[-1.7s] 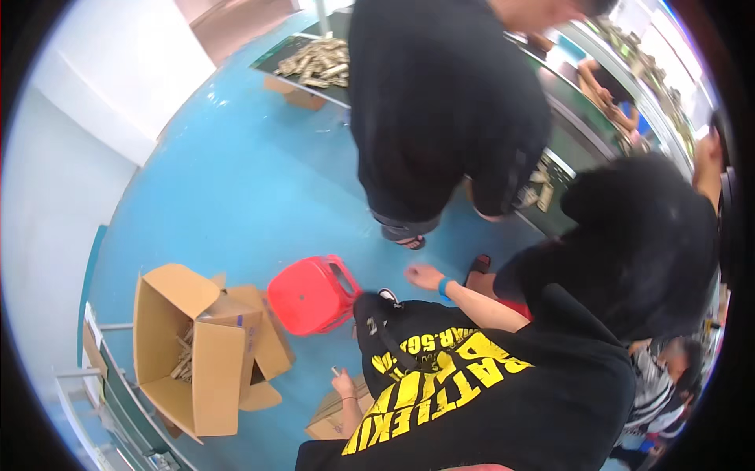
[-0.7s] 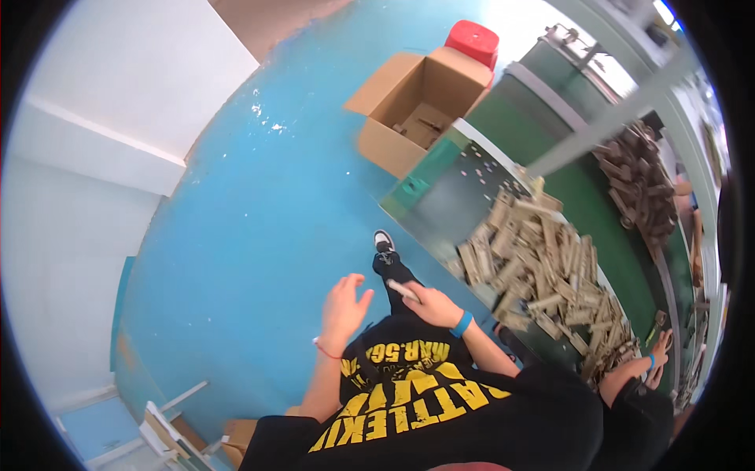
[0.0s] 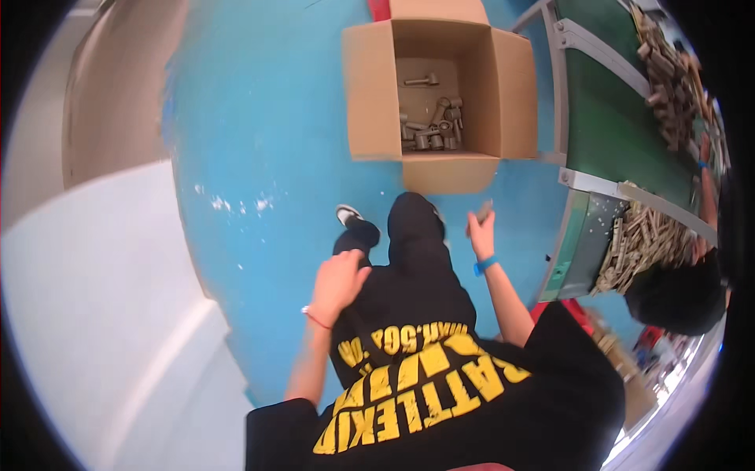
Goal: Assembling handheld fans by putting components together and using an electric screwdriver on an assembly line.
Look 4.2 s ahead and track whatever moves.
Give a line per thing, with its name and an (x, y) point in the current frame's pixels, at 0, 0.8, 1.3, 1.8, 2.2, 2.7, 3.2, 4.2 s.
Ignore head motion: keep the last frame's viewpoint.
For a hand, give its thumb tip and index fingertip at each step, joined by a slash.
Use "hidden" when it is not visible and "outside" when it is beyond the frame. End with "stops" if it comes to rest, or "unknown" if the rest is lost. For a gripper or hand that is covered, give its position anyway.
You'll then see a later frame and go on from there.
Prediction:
beige fan handle cover: (481, 215) (467, 114) (463, 73) outside outside outside outside outside
red plastic stool: (379, 9) (379, 9) (379, 9) (379, 9) outside outside hidden hidden
left hand: (369, 269)/(361, 257) (416, 36)/(438, 26) (419, 45)/(437, 37) outside outside outside outside outside
right hand: (471, 210)/(479, 208) (462, 111)/(468, 118) (454, 113)/(469, 121) outside outside unknown

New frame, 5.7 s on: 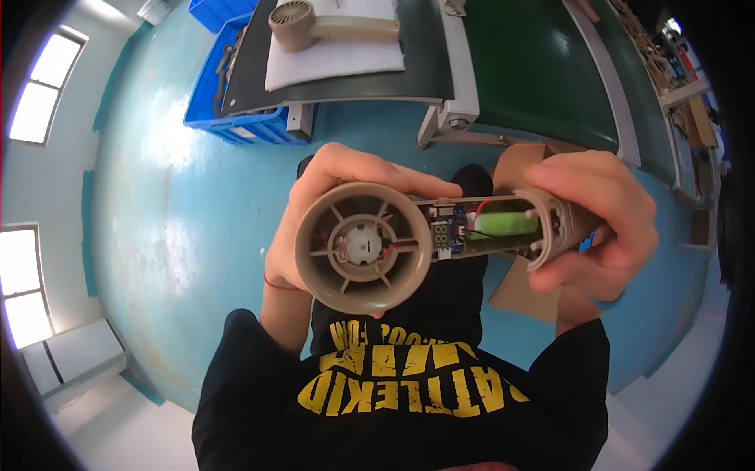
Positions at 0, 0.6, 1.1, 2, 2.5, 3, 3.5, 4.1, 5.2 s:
beige fan handle cover: (559, 226) (518, 264) (505, 254) (550, 216) (471, 222) (467, 227) (467, 236) (450, 259) (447, 280)
beige fan body with green battery: (419, 239) (438, 228) (431, 224) (407, 216) (409, 220) (411, 227) (415, 242) (418, 261) (422, 284)
left hand: (384, 313)/(392, 175) (355, 295)/(421, 181) (393, 271)/(395, 182) (349, 286)/(384, 180) (374, 301)/(390, 174) (382, 298)/(394, 184) (382, 296)/(402, 206) (367, 306)/(425, 221) (434, 300)/(432, 285)
right hand: (517, 305)/(542, 167) (476, 255)/(499, 208) (466, 247)/(489, 195) (498, 271)/(540, 165) (466, 269)/(455, 181) (445, 266)/(435, 196) (454, 274)/(446, 209) (460, 286)/(450, 233) (465, 297)/(448, 256)

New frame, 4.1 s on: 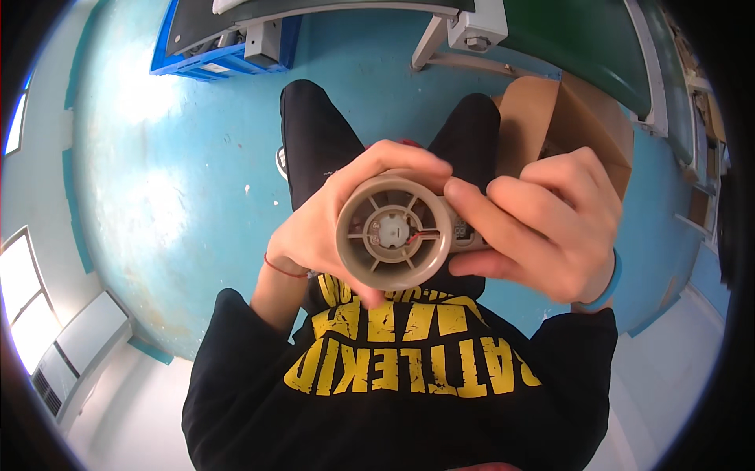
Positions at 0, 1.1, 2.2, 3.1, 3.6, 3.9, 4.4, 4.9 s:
beige fan handle cover: (474, 231) (459, 241) (475, 235) (463, 218) (465, 229) (455, 215) (453, 206) outside
beige fan body with green battery: (431, 230) (428, 243) (433, 234) (414, 207) (426, 213) (419, 187) (424, 179) hidden
left hand: (362, 305)/(439, 171) (441, 263)/(439, 242) (412, 249)/(420, 224) (427, 229)/(376, 143) (427, 235)/(412, 173) (433, 232)/(390, 125) (434, 210)/(397, 118) (359, 155)/(341, 111)
right hand: (479, 258)/(475, 193) (480, 264)/(465, 216) (495, 253)/(491, 207) (488, 238)/(488, 199) (467, 250)/(468, 217) (471, 219)/(458, 228) (465, 209)/(458, 230) (641, 4)/outside

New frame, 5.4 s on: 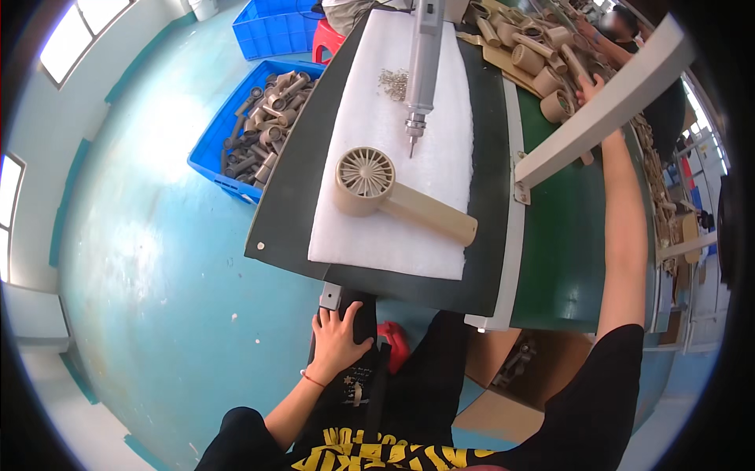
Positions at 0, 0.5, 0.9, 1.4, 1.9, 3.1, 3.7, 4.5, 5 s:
beige handheld fan with rear grille: (392, 197) (392, 197) (387, 225) (381, 417) (362, 373) (343, 345) (382, 340) (356, 334) (360, 334)
beige handheld fan: (563, 113) (563, 113) (563, 113) (563, 113) (551, 109) (538, 100) stops
beige handheld fan: hidden hidden hidden hidden hidden (614, 152) (637, 171) (674, 190) (672, 191)
left hand: (368, 343)/(358, 305) (360, 341)/(349, 306) (342, 348)/(329, 313) (360, 430)/(364, 360) (350, 365)/(350, 346) (334, 331)/(339, 329) (365, 329)/(370, 320) (335, 324)/(345, 316) (336, 325)/(345, 316)
right hand: (578, 71)/(586, 63) (483, 234)/(488, 194) (420, 269)/(431, 228) (552, 233)/(549, 223) (559, 123)/(568, 123) (616, 179)/(626, 173) (649, 192)/(638, 192) (656, 272)/(637, 229) (642, 267)/(628, 228)

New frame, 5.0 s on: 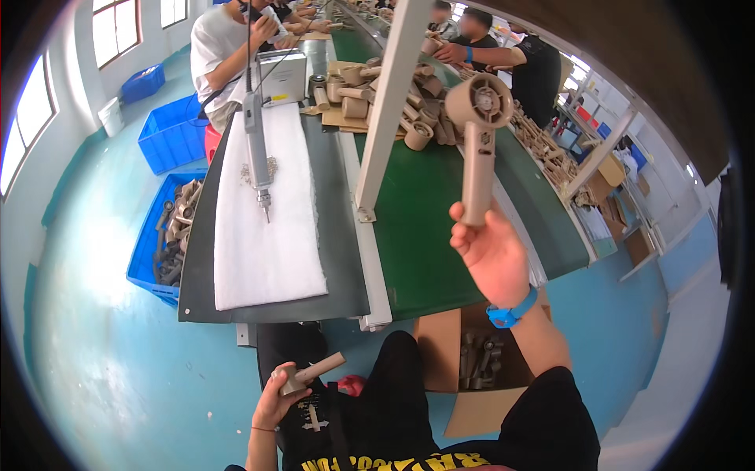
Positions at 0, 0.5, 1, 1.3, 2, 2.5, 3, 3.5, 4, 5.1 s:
beige handheld fan with rear grille: (306, 374) (311, 373) (315, 376) (323, 396) (326, 378) (335, 370) (332, 374) (334, 384) (318, 393) (328, 395)
beige handheld fan: (480, 132) (398, 61) (388, 69) hidden hidden hidden hidden hidden hidden hidden
left hand: (283, 372)/(292, 365) (290, 369)/(300, 361) (300, 374)/(305, 363) (323, 418)/(311, 372) (324, 401)/(272, 324) (351, 399)/(276, 312) (363, 404)/(286, 316) (366, 399)/(290, 330) (297, 385)/(295, 357) (332, 411)/(279, 356)
right hand: (491, 209)/(465, 188) (409, 70)/(402, 74) (411, 83)/(413, 75) (426, 259)/(404, 237) (395, 398)/(396, 352) (395, 352)/(363, 391) (381, 408)/(364, 388) (379, 414)/(370, 401) (352, 440)/(331, 395) (402, 403)/(384, 377)

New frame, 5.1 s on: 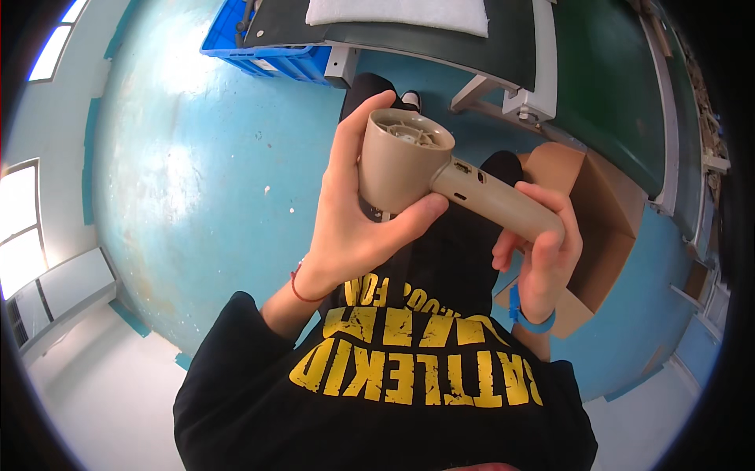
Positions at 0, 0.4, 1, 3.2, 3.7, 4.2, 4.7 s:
beige handheld fan with rear grille: (442, 177) (438, 185) (458, 198) (454, 23) (455, 16) (460, 14) (445, 8)
left hand: (436, 205)/(388, 97) (426, 215)/(381, 93) (451, 208)/(431, 126) (475, 14)/(505, 39) (483, 16)/(505, 40) (484, 13)/(499, 39) (477, 8)/(494, 38)
right hand: (545, 238)/(518, 188) (512, 262)/(512, 192) (547, 330)/(525, 189) outside outside outside outside

